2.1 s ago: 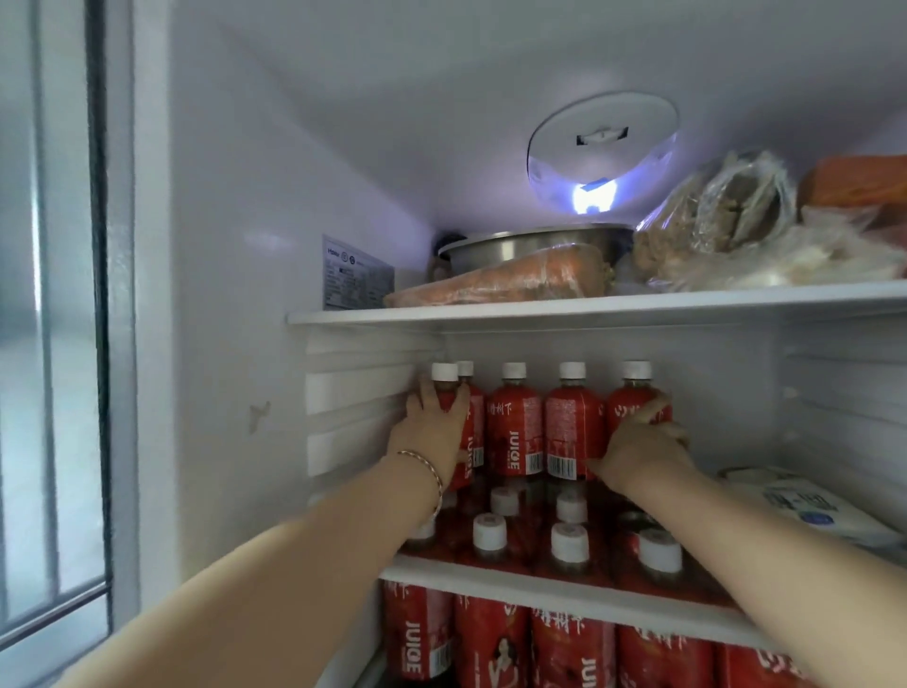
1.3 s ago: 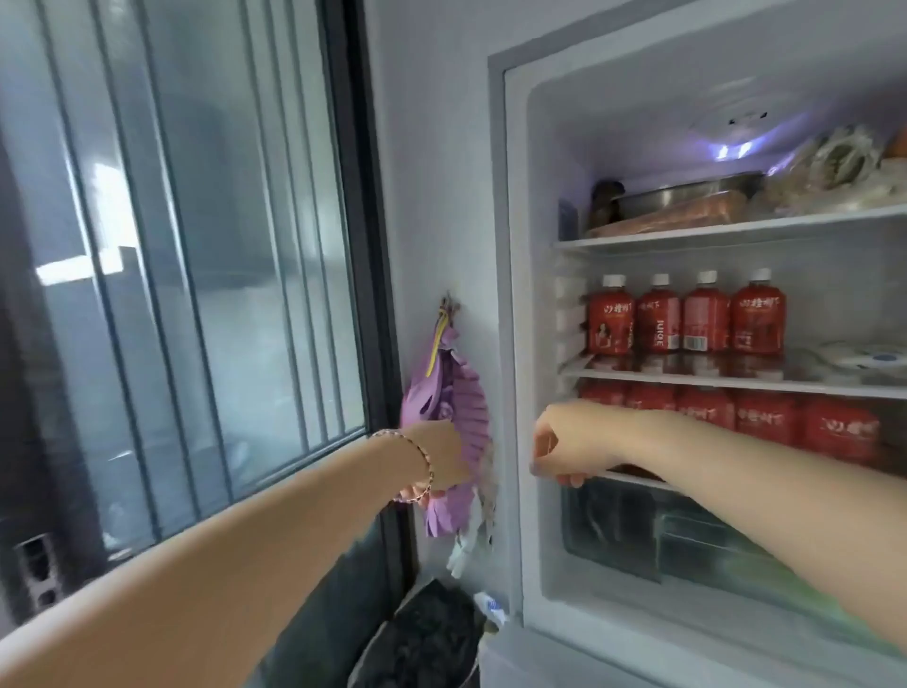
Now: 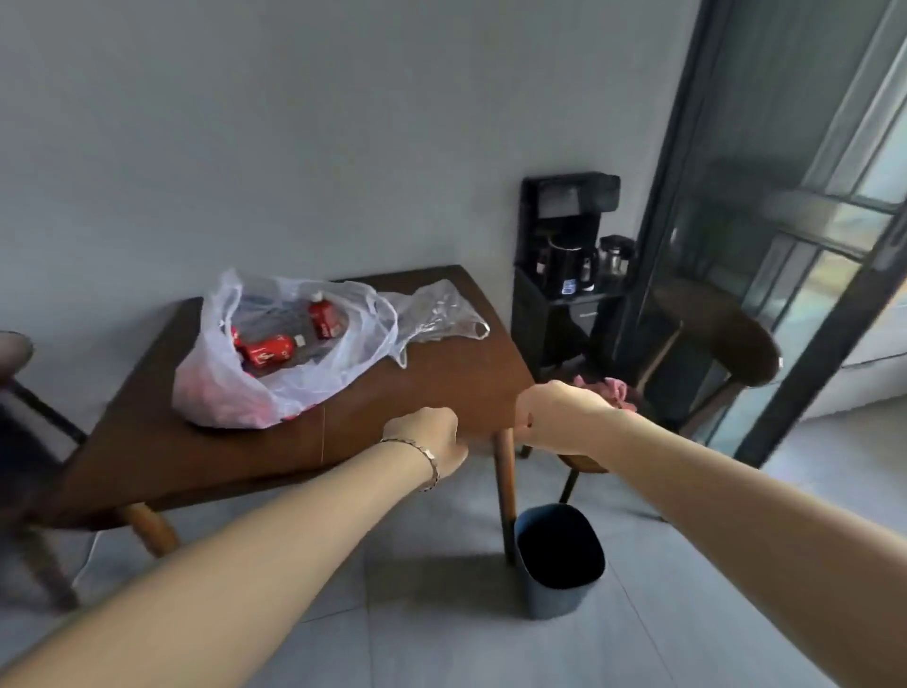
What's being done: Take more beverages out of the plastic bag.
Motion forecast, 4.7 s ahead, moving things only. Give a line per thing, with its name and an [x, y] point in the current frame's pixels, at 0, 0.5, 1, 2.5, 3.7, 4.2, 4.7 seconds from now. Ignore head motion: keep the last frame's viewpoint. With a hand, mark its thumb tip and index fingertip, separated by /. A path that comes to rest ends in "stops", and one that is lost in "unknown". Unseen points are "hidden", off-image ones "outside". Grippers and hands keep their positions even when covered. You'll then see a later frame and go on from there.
white plastic shopping bag: [281, 355] [281, 355] [281, 355] [272, 303] [231, 306] stops
red juice bottle: [325, 318] [325, 318] [325, 318] [323, 363] [293, 312] [287, 326] [324, 307]
red juice bottle: [272, 349] [272, 349] [270, 336] [291, 368] [277, 298] [270, 312] [307, 284]
red juice bottle: [235, 342] [235, 342] [235, 342] [235, 342] [235, 342] [227, 345] [273, 310]
left hand: [462, 432]/[452, 441] [351, 328]/[352, 334] [273, 327]/[279, 316] [242, 313]/[235, 308] [192, 327]/[186, 337] [225, 329]/[228, 321] [285, 278]/[283, 276]
right hand: [519, 424]/[527, 434] [394, 319]/[395, 325] [319, 306]/[313, 306] [288, 336]/[297, 335] [264, 278]/[278, 276] [256, 295]/[269, 291] [288, 270]/[307, 264]

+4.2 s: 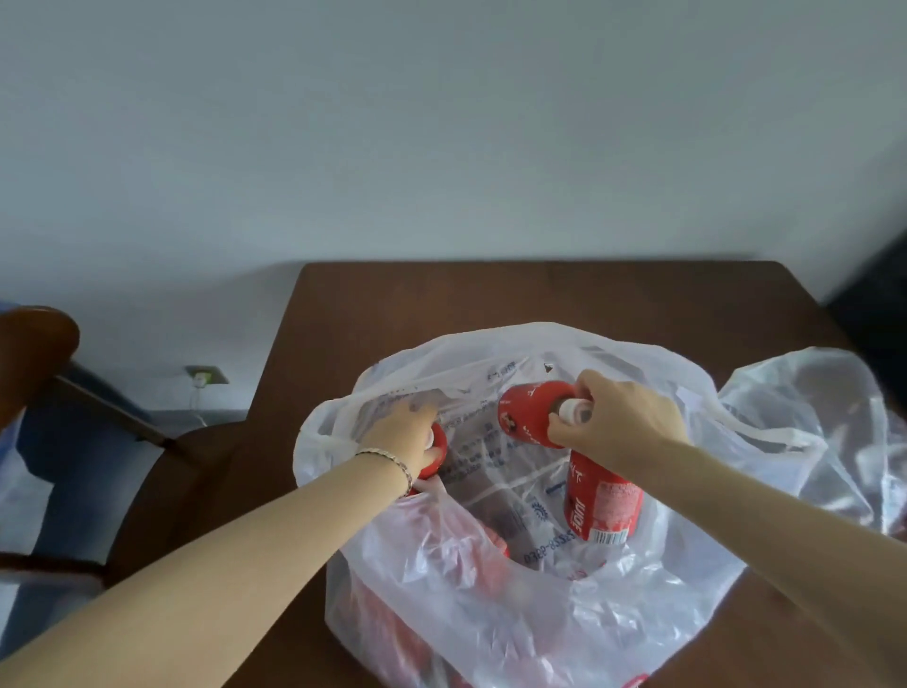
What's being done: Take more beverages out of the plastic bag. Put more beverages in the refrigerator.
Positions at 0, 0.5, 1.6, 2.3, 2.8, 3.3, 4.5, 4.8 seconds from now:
red juice bottle: [602, 494] outside hidden hidden hidden hidden hidden hidden
red juice bottle: [536, 411] [841, 515] hidden hidden hidden hidden hidden hidden
red juice bottle: [429, 447] [650, 544] hidden hidden hidden hidden hidden hidden
left hand: [438, 433]/[436, 401] [742, 495]/[719, 470] unknown
right hand: [544, 412]/[574, 402] [825, 530]/[883, 505] unknown

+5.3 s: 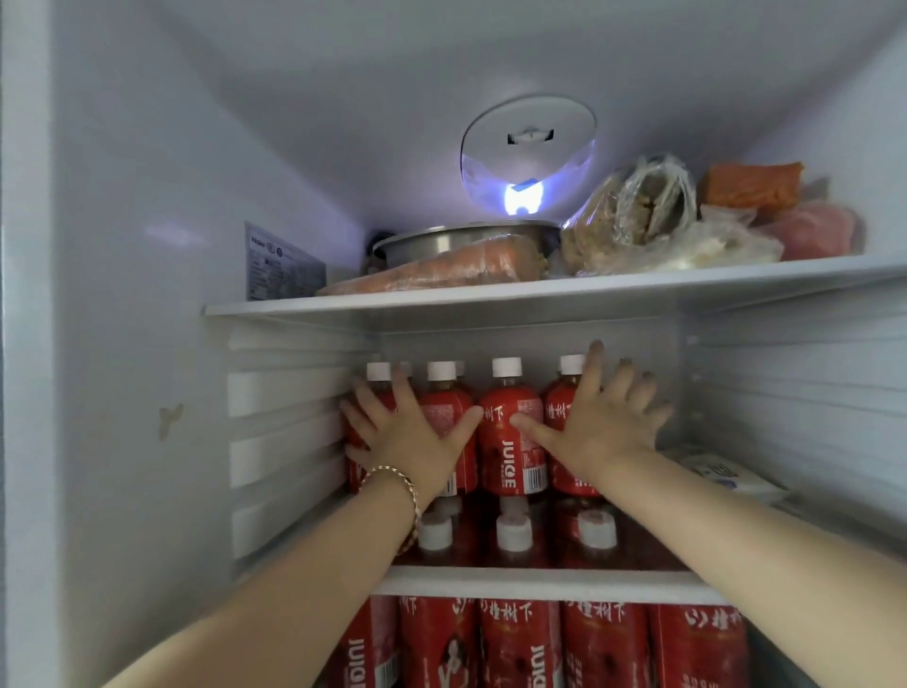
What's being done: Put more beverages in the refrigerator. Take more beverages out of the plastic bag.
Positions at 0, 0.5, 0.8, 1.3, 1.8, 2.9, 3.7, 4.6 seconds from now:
red juice bottle: [570, 418] [571, 409] [568, 406] [609, 424] hidden hidden hidden hidden
red juice bottle: [445, 421] [448, 420] [447, 422] [456, 436] hidden hidden hidden hidden
left hand: [482, 405]/[394, 354] [469, 437]/[426, 379] [471, 438]/[426, 382] [394, 491]/[395, 510] unknown
right hand: [507, 417]/[598, 340] [493, 460]/[601, 369] [493, 461]/[598, 368] [461, 497]/[458, 506] unknown

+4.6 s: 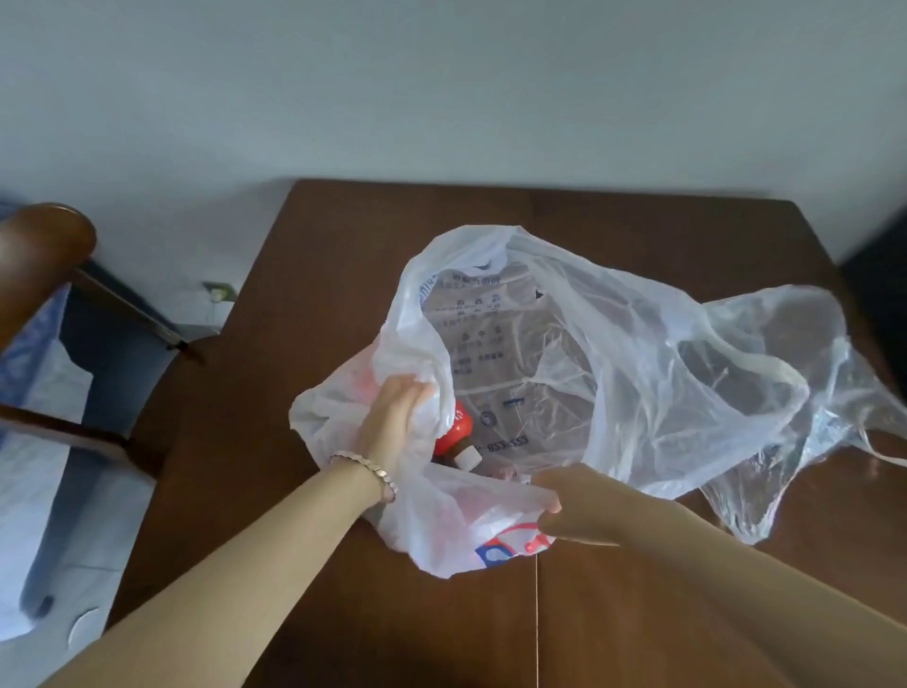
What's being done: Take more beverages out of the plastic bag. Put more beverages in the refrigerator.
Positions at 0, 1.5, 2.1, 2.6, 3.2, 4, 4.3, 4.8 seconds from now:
white plastic shopping bag: [524, 397] [483, 436] [483, 436] [483, 436] [483, 436] [483, 436] hidden hidden
red juice bottle: hidden [551, 517] hidden hidden [576, 557] hidden hidden hidden
red juice bottle: hidden [480, 525] [492, 533] [471, 509] [496, 444] hidden hidden hidden
red juice bottle: hidden [391, 518] [391, 518] [412, 548] [432, 427] hidden hidden hidden
left hand: [429, 385]/[431, 396] [486, 546]/[495, 477] [503, 551]/[501, 491] [408, 516]/[401, 501] [448, 399]/[443, 401] unknown
right hand: [537, 518]/[526, 517] [548, 488]/[550, 470] [515, 576]/[511, 538] [487, 500]/[499, 472] [497, 444]/[528, 421] unknown

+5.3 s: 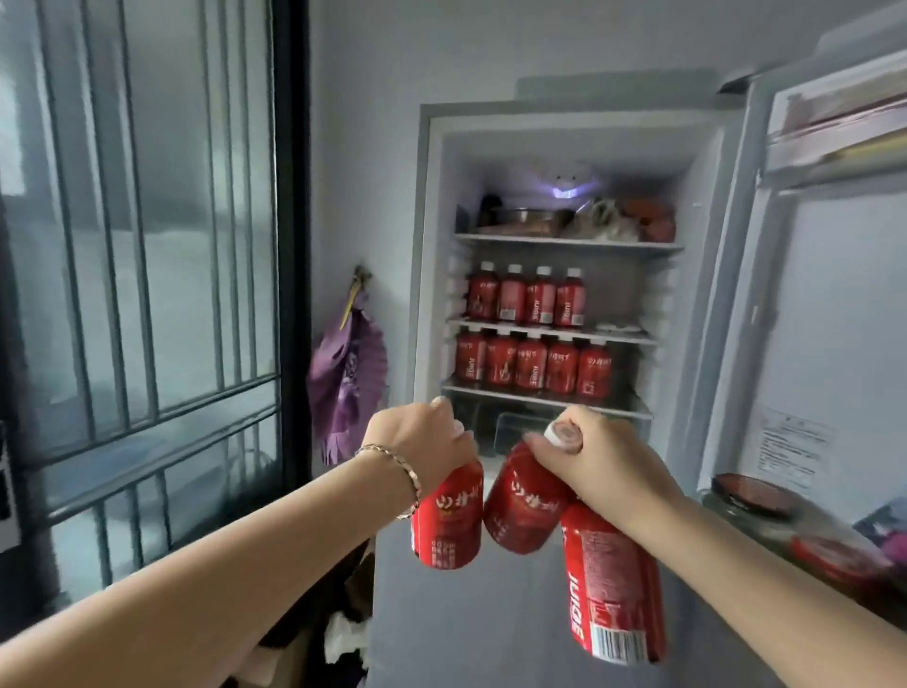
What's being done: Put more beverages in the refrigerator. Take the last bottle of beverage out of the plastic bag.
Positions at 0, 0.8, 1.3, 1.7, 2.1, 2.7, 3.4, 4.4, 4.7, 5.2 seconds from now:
red juice bottle: [612, 579] [562, 320] [553, 313] [575, 314] [545, 306] [548, 298] [549, 290] hidden hidden hidden
red juice bottle: [529, 496] [526, 289] [519, 294] [518, 293] [517, 291] [516, 293] [519, 284] hidden hidden hidden
red juice bottle: [448, 511] [493, 294] [485, 281] [487, 285] [488, 280] [488, 284] [493, 278] hidden hidden hidden
left hand: [428, 439]/[448, 432] [503, 254]/[496, 250] [523, 277]/[513, 254] [534, 291]/[510, 273] [534, 292]/[508, 279] [526, 307]/[507, 265] [516, 308]/[512, 300] unknown
right hand: [522, 432]/[554, 447] [516, 251]/[533, 261] [507, 262]/[526, 273] [594, 258]/[594, 246] [534, 262]/[543, 250] [527, 288]/[562, 267] [533, 306]/[554, 290] unknown

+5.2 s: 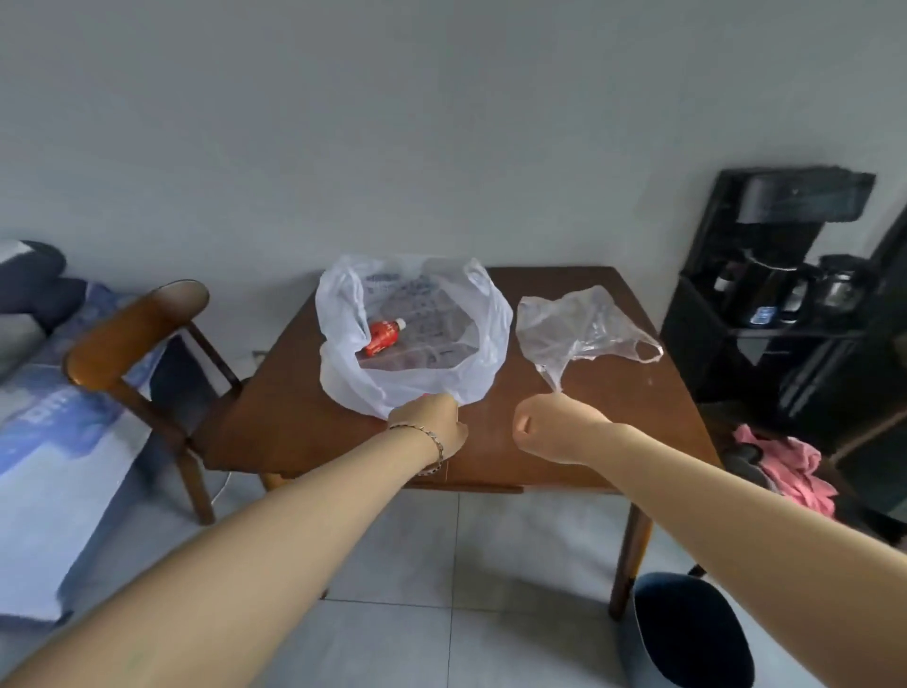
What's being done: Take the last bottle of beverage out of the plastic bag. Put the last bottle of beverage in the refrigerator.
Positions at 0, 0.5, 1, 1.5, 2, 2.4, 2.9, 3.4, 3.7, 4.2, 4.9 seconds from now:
red juice bottle: [380, 336] [380, 336] [375, 335] [428, 297] [654, 352] outside hidden hidden hidden hidden hidden
left hand: [458, 417]/[452, 427] [395, 328]/[394, 334] [390, 347]/[386, 323] [445, 297]/[448, 285] [651, 385]/[702, 295] outside unknown
right hand: [520, 427]/[520, 438] [436, 326]/[437, 336] [433, 326]/[431, 335] [420, 282]/[442, 297] [626, 344]/[675, 334] unknown

